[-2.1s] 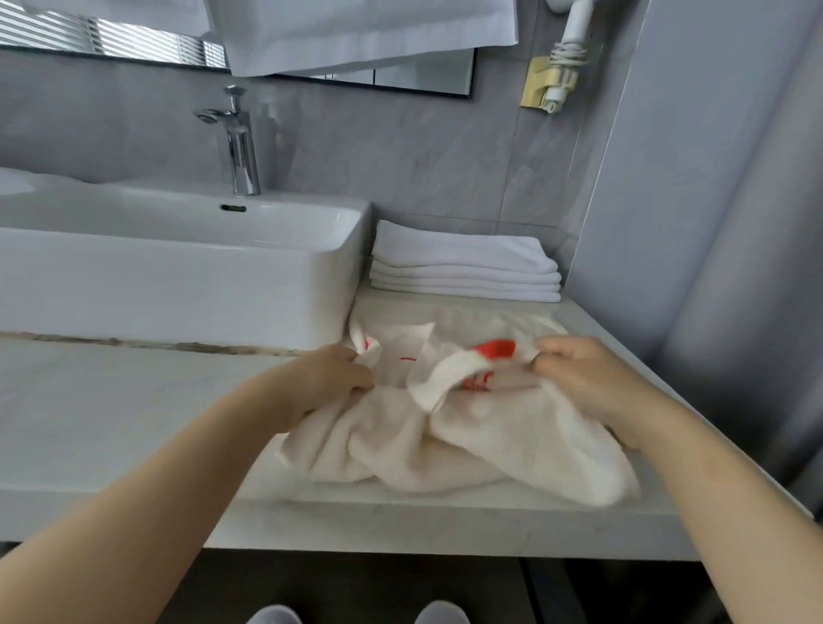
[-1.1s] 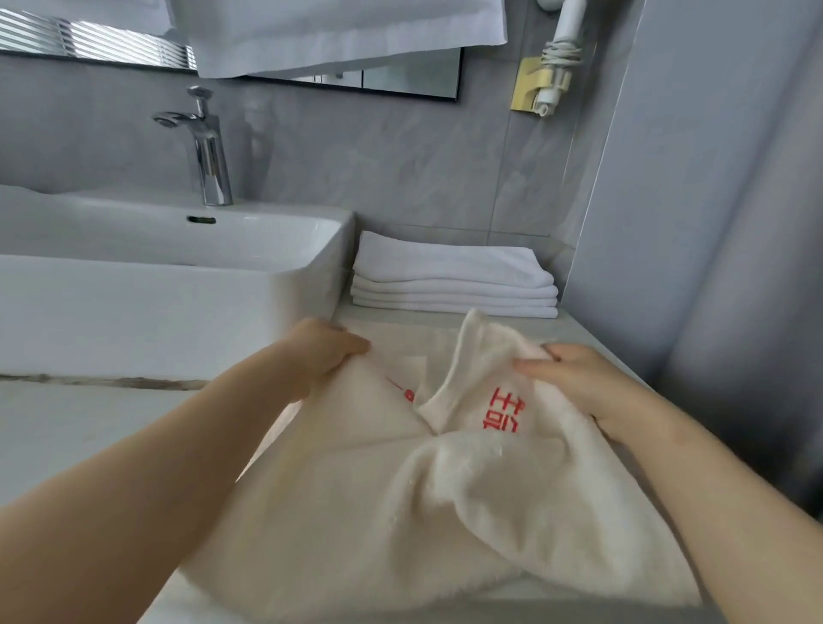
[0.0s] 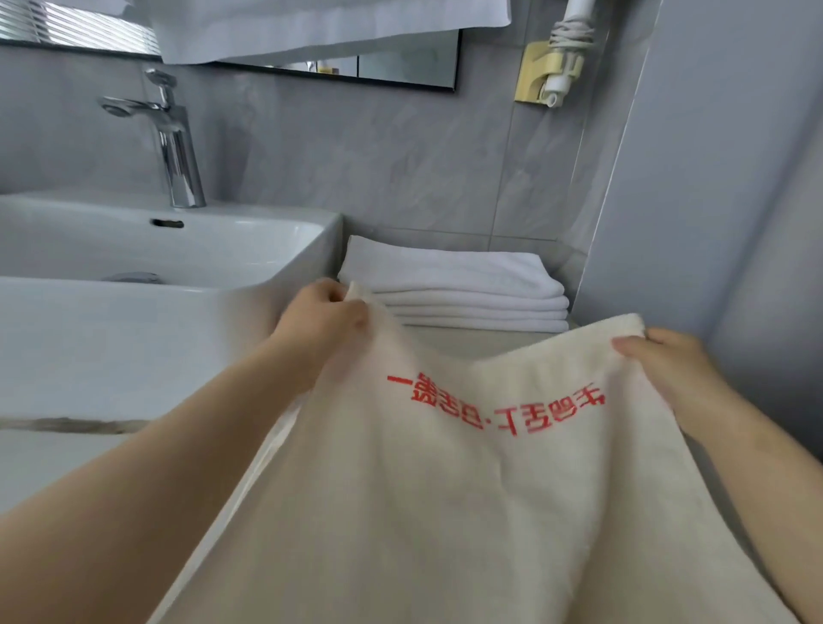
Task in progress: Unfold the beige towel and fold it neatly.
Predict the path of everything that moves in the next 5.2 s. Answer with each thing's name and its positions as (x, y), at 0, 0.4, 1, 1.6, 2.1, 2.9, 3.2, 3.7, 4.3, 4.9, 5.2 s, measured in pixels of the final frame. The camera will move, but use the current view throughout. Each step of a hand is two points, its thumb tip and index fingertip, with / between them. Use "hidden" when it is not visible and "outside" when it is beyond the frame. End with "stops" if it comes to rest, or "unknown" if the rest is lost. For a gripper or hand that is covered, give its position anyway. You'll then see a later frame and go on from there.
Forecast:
beige towel with red lettering: (473, 495) (470, 489) (469, 489) (470, 480) (480, 468) (477, 465) (476, 452) (475, 462) (475, 479) (477, 552) (451, 609)
left hand: (358, 313)/(353, 315) (350, 362)/(340, 353) (353, 359)/(345, 360) (367, 323)/(362, 340) (349, 306)/(352, 316) (350, 339)/(347, 348) (349, 332)/(345, 341) (369, 335)/(359, 346) (364, 334)/(362, 341) (331, 343)/(312, 375) (304, 341)/(304, 357)
right hand: (608, 348)/(616, 360) (602, 387)/(603, 390) (588, 386)/(593, 400) (571, 387)/(567, 377) (626, 335)/(623, 339) (596, 356)/(599, 369) (598, 348)/(599, 360) (592, 372)/(593, 377) (589, 387)/(587, 379) (647, 405)/(652, 415) (649, 423)/(659, 432)

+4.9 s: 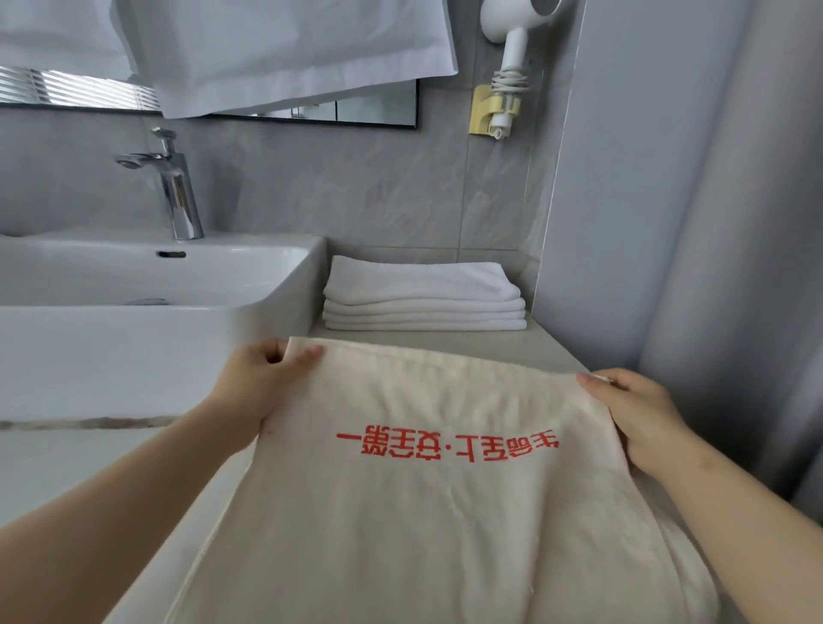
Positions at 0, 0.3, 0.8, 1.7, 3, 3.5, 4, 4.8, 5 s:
beige towel with red lettering: (440, 495) (418, 530) (390, 560) (356, 564) (453, 525) (443, 461) (437, 445) (438, 426) (438, 426)
left hand: (320, 343)/(306, 368) (299, 341)/(299, 353) (225, 367)/(206, 389) (154, 319)/(116, 353) (310, 386)/(313, 367) (356, 356)/(343, 332) (361, 341)/(359, 339) (372, 454)/(372, 409) (334, 476)/(334, 423)
right hand: (572, 378)/(575, 385) (566, 389)/(571, 394) (568, 375)/(578, 372) (562, 321)/(581, 330) (566, 398)/(553, 377) (509, 358)/(512, 334) (505, 342)/(497, 333) (487, 449)/(492, 408) (525, 461)/(541, 417)

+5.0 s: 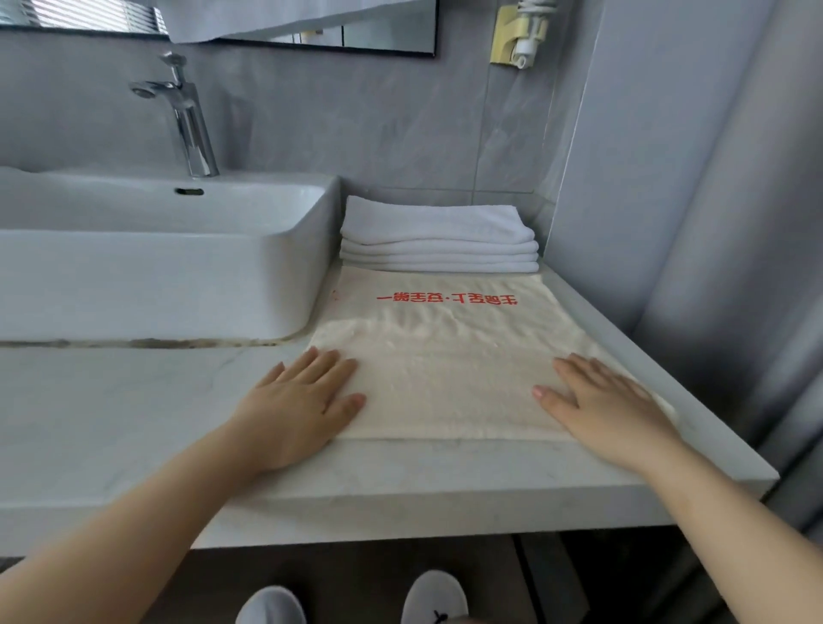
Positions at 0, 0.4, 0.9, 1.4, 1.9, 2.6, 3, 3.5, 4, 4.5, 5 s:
beige towel with red lettering: (453, 354) (453, 354) (454, 354) (453, 350) (449, 365) (464, 357) (455, 349) (474, 346) (468, 329) stops
left hand: (360, 391)/(357, 349) (343, 399)/(340, 358) (332, 408)/(349, 384) (303, 380)/(322, 365) (296, 345)/(300, 364) (287, 284)/(277, 318) (325, 270)/(321, 279) (355, 292)/(352, 301) (352, 277)/(347, 281) (351, 253)/(350, 262) (351, 284)/(352, 286)
right hand: (533, 384)/(549, 348) (563, 389)/(590, 360) (555, 426)/(549, 387) (628, 401)/(599, 369) (607, 363)/(612, 372) (633, 319)/(648, 344) (584, 279)/(581, 280) (602, 299)/(602, 307) (583, 284)/(586, 291) (593, 268)/(593, 277) (578, 289)/(576, 296)

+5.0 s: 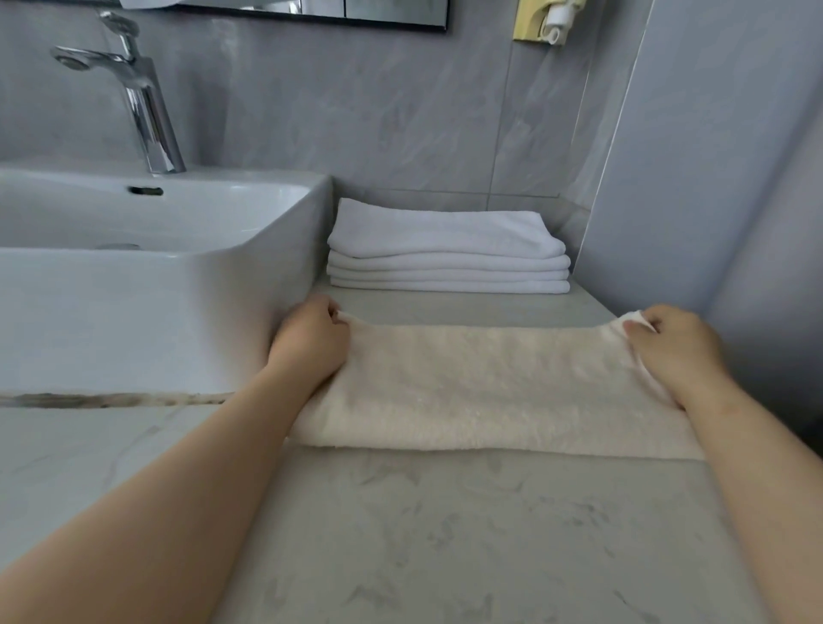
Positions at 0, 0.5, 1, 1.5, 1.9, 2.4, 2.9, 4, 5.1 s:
beige towel with red lettering: (489, 386) (496, 395) (491, 389) (488, 391) (493, 384) (493, 384) (493, 384) (491, 373) (502, 361)
left hand: (336, 312)/(337, 313) (351, 322)/(351, 325) (348, 317)/(347, 324) (358, 329)/(361, 335) (343, 302)/(374, 284) (432, 357)/(440, 334) (430, 387)/(428, 351) (374, 363)/(357, 357) (354, 345)/(335, 341)
right hand: (630, 321)/(627, 330) (637, 320)/(638, 327) (633, 322)/(630, 326) (625, 340)/(635, 354) (588, 295)/(572, 281) (498, 341)/(499, 325) (504, 387)/(510, 352) (622, 372)/(643, 372) (638, 333)/(647, 327)

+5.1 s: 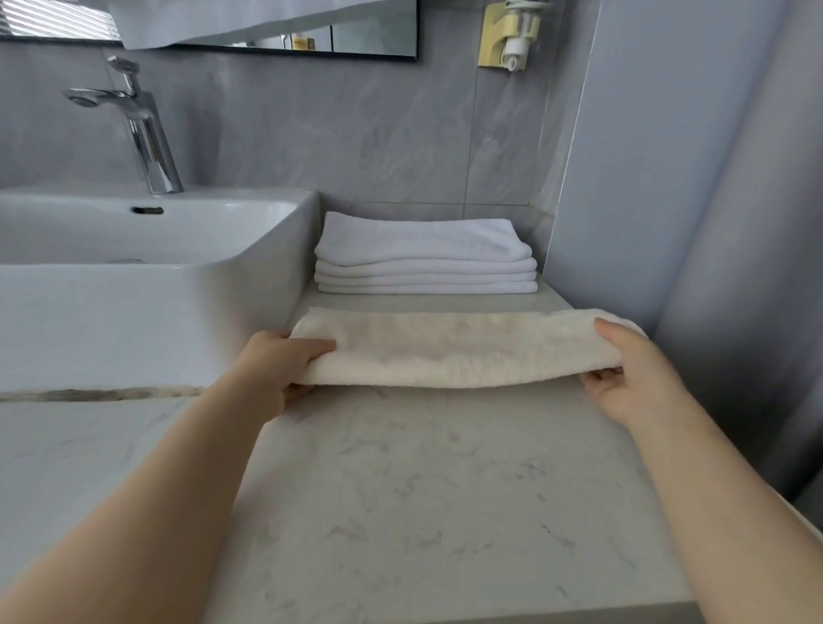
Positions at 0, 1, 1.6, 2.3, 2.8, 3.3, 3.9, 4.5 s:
beige towel with red lettering: (457, 347) (451, 228) (442, 201) (433, 239) (425, 237) stops
left hand: (337, 341)/(321, 339) (327, 189)/(344, 180) (334, 183)/(345, 178) (319, 219)/(315, 201) (364, 206)/(366, 188) (395, 237)/(398, 252) (374, 283)/(369, 264) (318, 421)/(321, 384)
right hand: (583, 323)/(591, 318) (578, 201)/(555, 189) (528, 175)/(512, 161) (506, 227)/(512, 225) (503, 215)/(510, 198) (456, 237)/(457, 251) (442, 283)/(455, 265) (408, 415)/(425, 383)

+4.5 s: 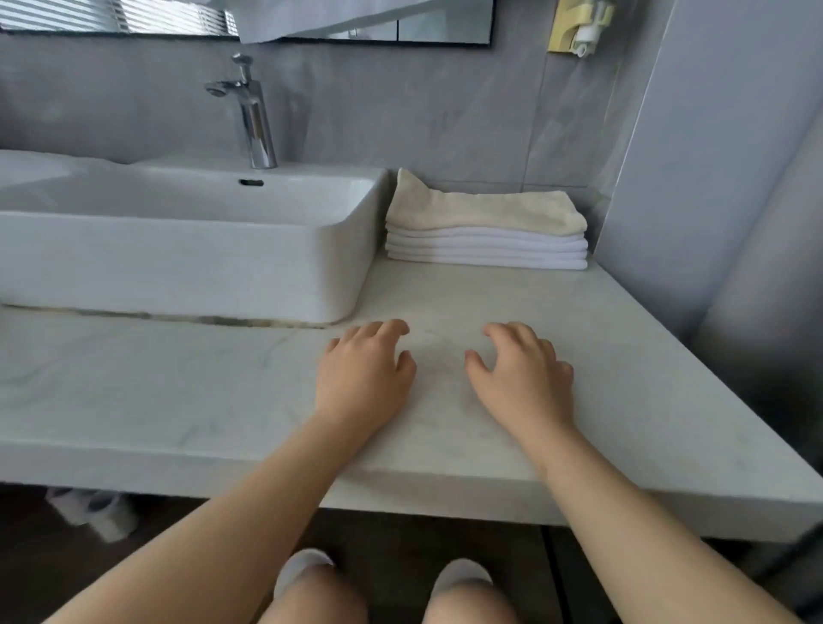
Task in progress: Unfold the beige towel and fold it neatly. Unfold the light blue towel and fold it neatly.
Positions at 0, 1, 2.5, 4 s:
light blue towel with dark stripes: hidden outside outside (326, 261)
left hand: (403, 346)/(403, 321) (16, 419)/(18, 381) outside (353, 340)/(318, 332)
right hand: (471, 349)/(484, 328) (28, 393)/(50, 352) outside (376, 340)/(388, 329)

